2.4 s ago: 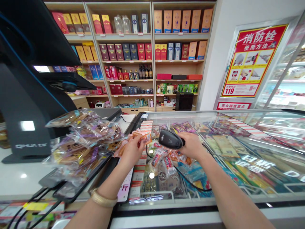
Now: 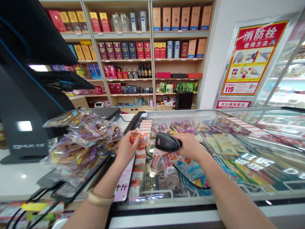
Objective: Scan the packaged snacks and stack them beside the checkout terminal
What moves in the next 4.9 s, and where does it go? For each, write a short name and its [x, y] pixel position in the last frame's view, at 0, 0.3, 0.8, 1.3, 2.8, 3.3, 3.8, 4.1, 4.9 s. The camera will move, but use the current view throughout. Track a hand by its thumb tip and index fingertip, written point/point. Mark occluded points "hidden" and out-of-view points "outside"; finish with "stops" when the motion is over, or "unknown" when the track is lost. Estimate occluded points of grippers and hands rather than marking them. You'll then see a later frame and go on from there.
black handheld barcode scanner: [167, 142] [168, 142] [173, 134] [173, 134] [170, 137] [171, 136] [171, 136] [168, 141] [172, 134]
small sausage in pink wrapper: [135, 136] [136, 137] [154, 153] [162, 177] stops
small sausage in pink wrapper: hidden hidden hidden [130, 140] [144, 137] [159, 156] stops
small sausage in pink wrapper: hidden hidden hidden hidden hidden [136, 141] [135, 136] [137, 137] [152, 152]
left hand: [139, 136]/[138, 136] [139, 136]/[139, 136] [156, 150]/[163, 143] [135, 146]/[133, 136] [146, 139]/[147, 139] [140, 151]/[145, 143] [137, 137]/[136, 136] [140, 136]/[139, 135] [154, 155]/[159, 147]
right hand: [174, 148]/[170, 143] [175, 147]/[170, 142] [178, 141]/[175, 135] [178, 141]/[175, 136] [176, 144]/[171, 138] [177, 142]/[173, 136] [176, 142]/[173, 137] [174, 146]/[169, 140] [178, 141]/[175, 135]

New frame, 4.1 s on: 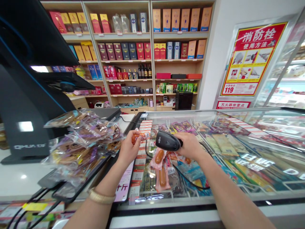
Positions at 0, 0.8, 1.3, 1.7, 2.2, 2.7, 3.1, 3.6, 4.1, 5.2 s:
black handheld barcode scanner: [168, 141] [172, 135] [171, 136] [172, 135] [168, 142] [170, 138] stops
small sausage in pink wrapper: [138, 137] [153, 152] [150, 154] stops
small sausage in pink wrapper: hidden [137, 135] [139, 134] [141, 135] [145, 137] [149, 136] [155, 149] stops
small sausage in pink wrapper: hidden hidden hidden hidden hidden hidden [138, 133] [137, 133] [142, 135] [149, 135]
left hand: [141, 137]/[139, 136] [154, 155]/[159, 147] [134, 141]/[141, 136] [141, 139]/[143, 136] [146, 136]/[142, 134] [146, 136]/[145, 135] [136, 139]/[137, 131] [135, 140]/[137, 137] [145, 137]/[146, 132] [147, 137]/[148, 134]
right hand: [174, 147]/[169, 141] [178, 141]/[175, 136] [178, 142]/[174, 137] [179, 143]/[175, 137] [175, 146]/[171, 142] stops

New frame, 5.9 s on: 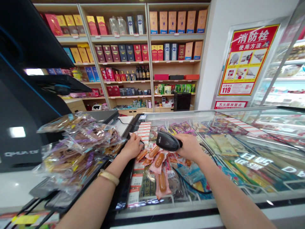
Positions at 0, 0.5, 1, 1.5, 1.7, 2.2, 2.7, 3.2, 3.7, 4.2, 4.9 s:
small orange snack packet: hidden [134, 136] [138, 133] [142, 133] [142, 132] [147, 147] stops
clear and purple snack pouch: [90, 135] [90, 135] [90, 135] [90, 135] [90, 135] [90, 135] [90, 132] [92, 135] [131, 137] [135, 138] [133, 141]
left hand: [141, 144]/[142, 141] [135, 143]/[136, 142] [136, 135]/[135, 135] [139, 134]/[134, 134] [139, 134]/[134, 135] [138, 137]/[139, 137] [102, 134]/[80, 127] [105, 138]/[93, 129] [130, 141]/[132, 132] [135, 142]/[137, 134] [131, 137]/[125, 135]

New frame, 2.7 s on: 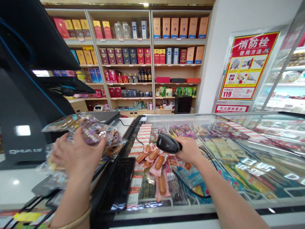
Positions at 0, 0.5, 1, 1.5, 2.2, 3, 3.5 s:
clear and purple snack pouch: [94, 132] [95, 135] [132, 138] [136, 139] [134, 143] hidden hidden
left hand: [105, 135]/[85, 127] [108, 139]/[97, 130] [132, 142]/[134, 133] [136, 144]/[138, 135] [133, 139]/[127, 136] [112, 138]/[100, 126] [98, 141]/[102, 132]

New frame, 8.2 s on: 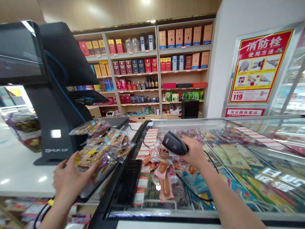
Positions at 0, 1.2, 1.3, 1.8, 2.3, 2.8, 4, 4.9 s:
black handheld barcode scanner: [175, 144] [167, 151] [167, 151] [179, 137] [179, 138] [177, 141] [167, 153] [183, 135]
clear snack pouch with yellow label: [91, 156] [140, 140] [141, 140] [158, 143] [164, 144] [163, 146] [163, 146] hidden
clear and purple snack pouch: [103, 163] [103, 163] [103, 163] [103, 163] [103, 163] [97, 162] [139, 150] [163, 148]
left hand: [97, 156]/[77, 153] [137, 150]/[137, 132] [137, 150]/[138, 132] [156, 151]/[152, 133] [160, 149]/[156, 136] [100, 162]/[92, 150] [135, 156]/[133, 134] [160, 159]/[155, 139]
right hand: [181, 150]/[177, 143] [175, 155]/[170, 150] [176, 155]/[171, 150] [181, 144]/[181, 140] [182, 144]/[181, 140] [181, 147]/[179, 142] [171, 157]/[169, 150] [181, 142]/[186, 140]

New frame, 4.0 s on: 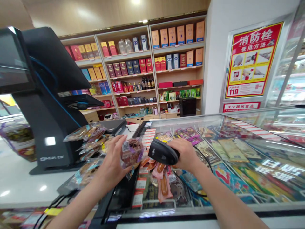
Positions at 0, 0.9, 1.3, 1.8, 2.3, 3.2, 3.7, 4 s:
black handheld barcode scanner: [163, 153] [179, 134] [178, 135] [177, 137] [174, 138] [166, 146] [170, 142] [170, 142]
clear and purple snack pouch: [132, 152] [158, 148] [167, 147] [164, 146] [164, 146] hidden hidden hidden
clear snack pouch with blue label: [119, 150] [119, 150] [119, 150] [119, 150] [131, 161] [141, 161] [168, 175] [167, 174]
purple snack pouch with yellow sticker: [113, 143] [113, 143] [113, 143] [113, 143] [113, 143] [113, 143] [113, 143] [125, 150]
left hand: [132, 158]/[127, 136] [157, 159]/[151, 139] [169, 155]/[168, 138] [138, 147]/[131, 136] [132, 168]/[129, 152] [136, 171]/[138, 147] [160, 185]/[164, 161] [133, 158]/[127, 143]
right hand: [168, 156]/[165, 150] [178, 140]/[182, 139] [180, 140]/[181, 137] [177, 142]/[179, 138] [177, 144]/[177, 139] [171, 152]/[169, 146] [172, 148]/[173, 142] [171, 149]/[172, 143]

